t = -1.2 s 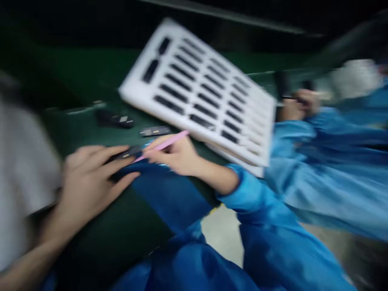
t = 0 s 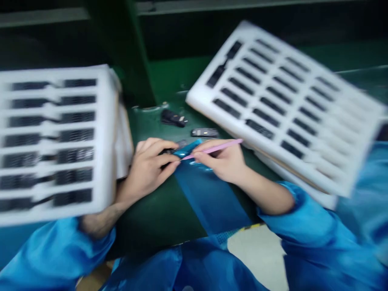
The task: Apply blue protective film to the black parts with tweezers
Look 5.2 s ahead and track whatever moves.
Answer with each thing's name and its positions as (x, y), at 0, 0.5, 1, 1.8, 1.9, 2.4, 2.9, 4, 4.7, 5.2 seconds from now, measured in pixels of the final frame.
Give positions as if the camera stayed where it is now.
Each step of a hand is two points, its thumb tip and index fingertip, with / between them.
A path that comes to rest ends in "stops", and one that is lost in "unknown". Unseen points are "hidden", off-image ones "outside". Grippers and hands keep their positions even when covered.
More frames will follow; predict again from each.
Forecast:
pink tweezers: (212, 150) (211, 139) (221, 139) (217, 139) (217, 139) (216, 140) (222, 141) (190, 157) (199, 156) (195, 167)
blue protective film sheet: (211, 194) (208, 190) (212, 195) (199, 193) stops
flat black part: (176, 146) (177, 144) (178, 148) (180, 154) (180, 154) (179, 153) (179, 153) (172, 156) (181, 157) outside
small stack of black parts: (205, 133) (205, 133) (205, 133) (205, 133) (205, 133) (205, 133) (205, 133) (173, 159) (184, 156) outside
left hand: (172, 162)/(174, 163) (173, 165)/(185, 149) unknown
right hand: (186, 154)/(187, 153) (198, 145)/(195, 144) (205, 146)/(202, 145) (194, 141)/(197, 143) (194, 142)/(196, 144) (194, 143)/(196, 144) (201, 143)/(199, 141) (189, 161)/(184, 163) (188, 165)/(195, 164) (185, 180)/(188, 172)

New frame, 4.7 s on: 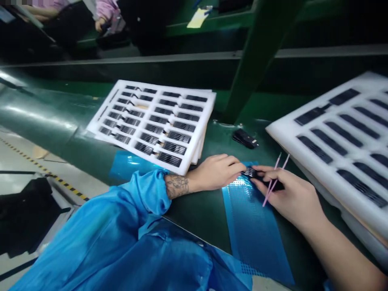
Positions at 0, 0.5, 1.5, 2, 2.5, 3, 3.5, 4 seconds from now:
pink tweezers: (274, 180) (267, 186) (264, 185) (265, 179) (277, 215) (266, 181) (273, 187) (290, 190)
blue protective film sheet: (255, 228) (255, 228) (255, 228) (255, 228) (255, 228) (255, 228) (243, 203) (249, 207)
flat black part: (251, 172) (135, 103) (134, 114) hidden hidden hidden hidden hidden
small stack of black parts: (252, 174) (136, 105) (134, 116) hidden hidden hidden hidden hidden
bunch of flat black parts: hidden hidden hidden hidden (242, 180) (249, 175) (239, 157) (237, 155)
left hand: (243, 175)/(243, 170) (135, 116)/(138, 104) (135, 118)/(137, 114) unknown
right hand: (255, 183)/(266, 184) (247, 193)/(256, 187) (248, 192)/(257, 185) (246, 184)/(256, 178) (243, 210)/(264, 222) (249, 180)/(261, 184) (249, 193)/(265, 189) (261, 198)/(275, 194)

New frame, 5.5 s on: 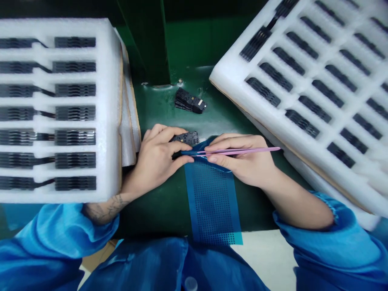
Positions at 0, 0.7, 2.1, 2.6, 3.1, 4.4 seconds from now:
pink tweezers: (238, 151) (235, 151) (235, 151) (252, 138) (246, 138) (226, 157)
blue protective film sheet: (212, 194) (213, 194) (212, 195) (220, 193) (220, 194) (225, 196)
left hand: (192, 157)/(190, 149) (192, 156)/(189, 150) (192, 155)/(189, 151) (187, 151)/(188, 146) (186, 149)/(186, 144) (187, 152)/(191, 142)
right hand: (207, 161)/(205, 152) (203, 154)/(203, 151) (202, 154)/(204, 153) (217, 138)/(221, 139) (209, 138)/(213, 139) (205, 168)/(212, 159)

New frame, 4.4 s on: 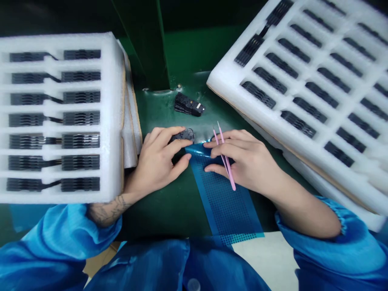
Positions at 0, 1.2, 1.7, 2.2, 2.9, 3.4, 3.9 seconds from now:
pink tweezers: (226, 157) (223, 146) (241, 142) (225, 155) (262, 164) (246, 157) (240, 155)
blue protective film sheet: (226, 196) (223, 200) (223, 200) (225, 198) (219, 199) (217, 200) (215, 202)
bunch of flat black parts: (182, 136) (189, 147) (188, 139) (185, 137) (187, 146) stops
flat black part with silver patch: hidden (202, 144) (215, 133) stops
left hand: (187, 154)/(191, 144) (184, 150)/(188, 146) (181, 147)/(187, 144) (192, 160)/(193, 146) (194, 162)/(192, 157) stops
right hand: (206, 169)/(212, 160) (204, 151)/(211, 157) (227, 143)/(229, 147) (208, 167)/(214, 162) (256, 164)/(211, 145) (210, 167)/(210, 157) (206, 162)/(206, 157)

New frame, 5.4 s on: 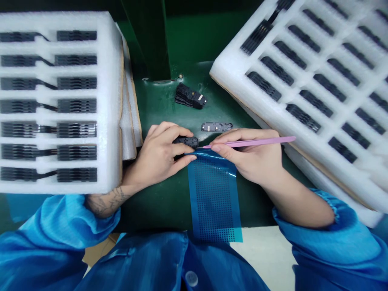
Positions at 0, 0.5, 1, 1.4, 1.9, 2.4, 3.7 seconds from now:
pink tweezers: (247, 143) (246, 137) (251, 137) (253, 136) (242, 138) (241, 139) (219, 153)
left hand: (194, 157)/(194, 153) (185, 145)/(188, 142) (186, 145)/(184, 144) (188, 150)/(188, 147) stops
right hand: (210, 147)/(212, 144) (212, 138)/(215, 135) (217, 136)/(220, 136) (218, 137)/(220, 137) (208, 138)/(210, 138) (208, 138)/(209, 138) (206, 150)/(205, 156)

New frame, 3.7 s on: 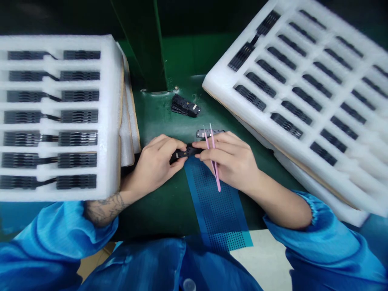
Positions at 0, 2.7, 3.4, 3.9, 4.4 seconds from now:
pink tweezers: (213, 158) (209, 175) (226, 156) (251, 163) (233, 154)
blue protective film sheet: (217, 202) (214, 227) (249, 211) (229, 209) (214, 205)
bunch of flat black parts: (184, 153) (170, 153) (181, 146) (187, 143) (182, 149)
left hand: (183, 156)/(184, 151) (189, 177)/(196, 175) unknown
right hand: (201, 156)/(200, 161) (179, 180)/(178, 173) (215, 151)/(218, 141) (220, 159)/(204, 150) (206, 157)/(206, 149)

